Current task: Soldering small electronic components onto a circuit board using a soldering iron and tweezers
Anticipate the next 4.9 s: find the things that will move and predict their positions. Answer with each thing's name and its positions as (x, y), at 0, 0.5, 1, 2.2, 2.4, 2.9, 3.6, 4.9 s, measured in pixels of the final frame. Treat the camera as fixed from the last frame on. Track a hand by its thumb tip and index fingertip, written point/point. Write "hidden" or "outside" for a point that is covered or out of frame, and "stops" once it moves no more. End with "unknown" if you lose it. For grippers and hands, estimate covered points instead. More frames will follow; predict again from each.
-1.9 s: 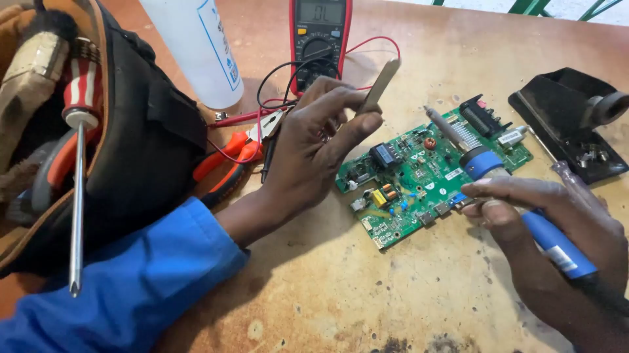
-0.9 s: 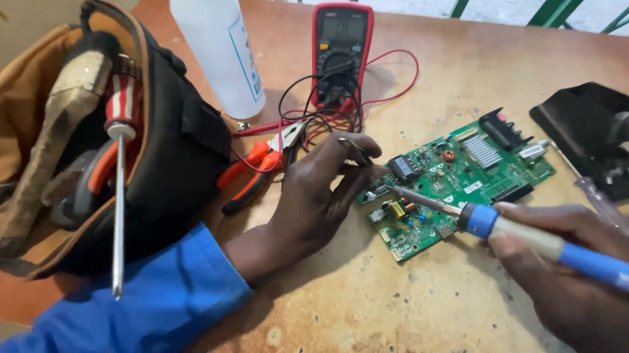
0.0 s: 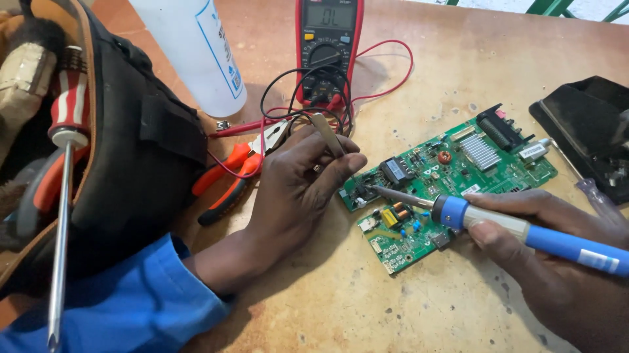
blue-handled soldering iron: (478, 218) (474, 220) (472, 234) (473, 232) (472, 232) (474, 232) (475, 230) (485, 224)
metal tweezers: (336, 149) (336, 151) (340, 149) (330, 142) (328, 141) (319, 135) (325, 136) (338, 155)
left hand: (359, 159)/(357, 156) (357, 159)/(354, 162) (360, 158)/(355, 161) (352, 152)/(351, 161) (352, 151)/(346, 159) (330, 137)/(339, 152) (342, 147)/(341, 141) (350, 160)/(342, 160)
right hand: (479, 218)/(475, 197) (477, 232)/(465, 203) (467, 254)/(457, 229) (466, 241)/(463, 242) (465, 238)/(462, 236) (469, 239)/(455, 226) (471, 236)/(465, 208) (486, 232)/(477, 206)

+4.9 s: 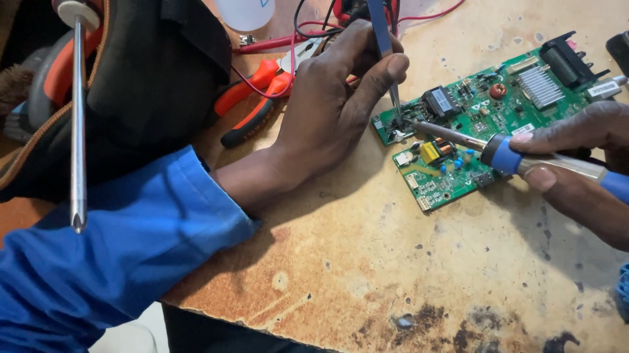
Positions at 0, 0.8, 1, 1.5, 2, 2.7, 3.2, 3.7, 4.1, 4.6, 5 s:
blue-handled soldering iron: (531, 163) (526, 163) (524, 164) (523, 163) (533, 145) (525, 158) stops
metal tweezers: (386, 57) (377, 45) (381, 52) (383, 58) (370, 54) (370, 50) (365, 53) (365, 51) (365, 50) stops
left hand: (403, 59)/(388, 68) (400, 53)/(392, 57) (402, 59)/(394, 62) (402, 69)/(400, 61) (388, 60)/(384, 59) (390, 58)/(384, 62) (382, 69)/(381, 61) (385, 70)/(382, 59) (379, 69)/(381, 62) (376, 70)/(378, 63) (383, 67)/(382, 63)
right hand: (532, 170)/(524, 143) (521, 173)/(511, 149) (520, 177)/(509, 150) (513, 176)/(497, 155) (539, 137)/(518, 130) (523, 166)/(505, 143) (527, 153)/(505, 129) (536, 153)/(511, 134) (531, 151)/(510, 137) (524, 155)/(504, 141) (523, 156)/(506, 146)

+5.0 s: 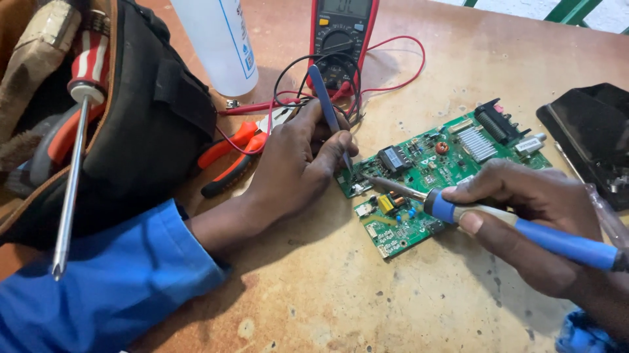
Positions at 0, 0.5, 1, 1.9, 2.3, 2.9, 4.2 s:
left hand: (345, 136)/(343, 132) (349, 132)/(351, 119) (346, 135)/(345, 117) (348, 139)/(339, 122) (351, 141)/(342, 121) (350, 142)/(349, 115) (353, 145)/(346, 127)

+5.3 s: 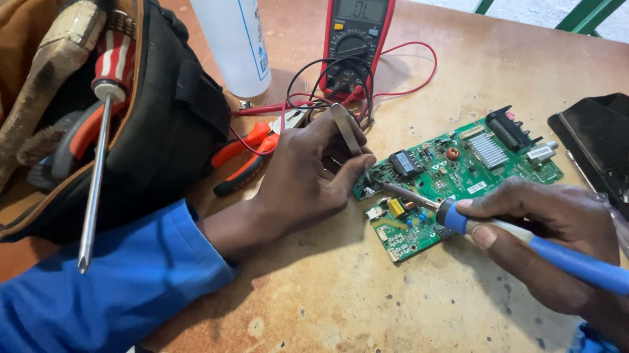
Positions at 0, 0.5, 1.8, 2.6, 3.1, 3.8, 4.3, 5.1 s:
metal tweezers: (353, 144) (350, 145) (352, 149) (352, 149) (346, 141) (333, 124) (335, 127) (343, 124)
left hand: (372, 158)/(359, 150) (369, 158)/(357, 149) (371, 160)/(355, 157) (372, 161)/(355, 158) (367, 150)/(353, 149) (356, 133)/(345, 127) (357, 139)/(350, 135) (366, 134)/(352, 116)

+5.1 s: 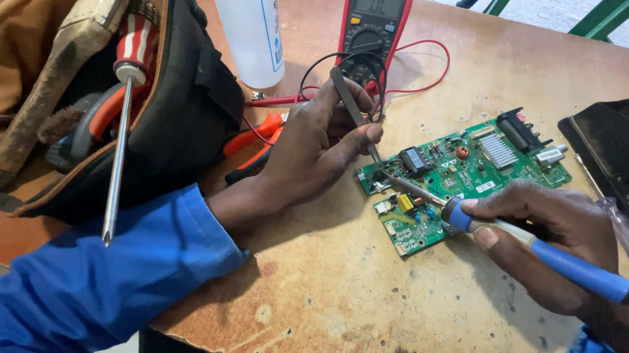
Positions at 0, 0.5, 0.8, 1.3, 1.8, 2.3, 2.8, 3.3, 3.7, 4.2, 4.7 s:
blue-handled soldering iron: (481, 225) (481, 224) (479, 224) (480, 225) (480, 225) (479, 225) (479, 226) (479, 226) (490, 227) (530, 202) (530, 197)
metal tweezers: (358, 118) (357, 117) (355, 117) (352, 115) (350, 116) (347, 114) (346, 114) (346, 115) (346, 106) (388, 183) (387, 190)
left hand: (381, 129)/(367, 111) (376, 127)/(361, 74) (374, 125)/(354, 56) (371, 123)/(339, 41) (362, 122)/(340, 44) (359, 122)/(337, 44) (358, 121)/(338, 45) (357, 123)/(338, 46) (363, 114)/(334, 35) (407, 160)/(381, 149) (380, 113)/(376, 115)
right hand: (477, 227)/(474, 215) (477, 227)/(469, 213) (477, 226)/(469, 212) (477, 228)/(468, 210) (478, 227)/(467, 209) (479, 227)/(467, 210) (480, 229)/(467, 209) (480, 229)/(469, 209) (496, 230)/(485, 205) (544, 202)/(543, 175) (543, 199)/(550, 177)

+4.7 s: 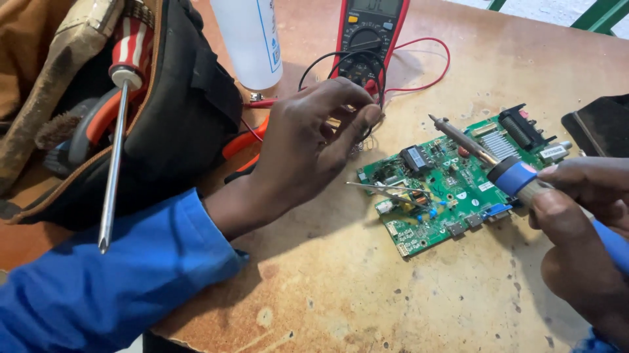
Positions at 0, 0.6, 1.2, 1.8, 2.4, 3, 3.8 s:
blue-handled soldering iron: (533, 193) (533, 171) (513, 161) (508, 159) (504, 159) (497, 158) (504, 158)
metal tweezers: (385, 188) (385, 188) (385, 188) (385, 188) (395, 174) (406, 157) (383, 120)
coil of solder wire: (366, 142) (360, 167) (354, 195) (365, 198) (371, 218) (367, 160) hidden
left hand: (378, 111)/(374, 113) (378, 120)/(381, 112) (404, 141)/(398, 154) (402, 145)/(400, 165) (413, 170)/(415, 192) (398, 130)/(400, 149) (383, 155)/(382, 156)
right hand: (546, 195)/(552, 173) (538, 171)/(532, 165) (494, 177)/(512, 155) (492, 174)/(499, 156) (485, 170)/(490, 151) (467, 191)/(485, 150) (473, 180)/(494, 146)

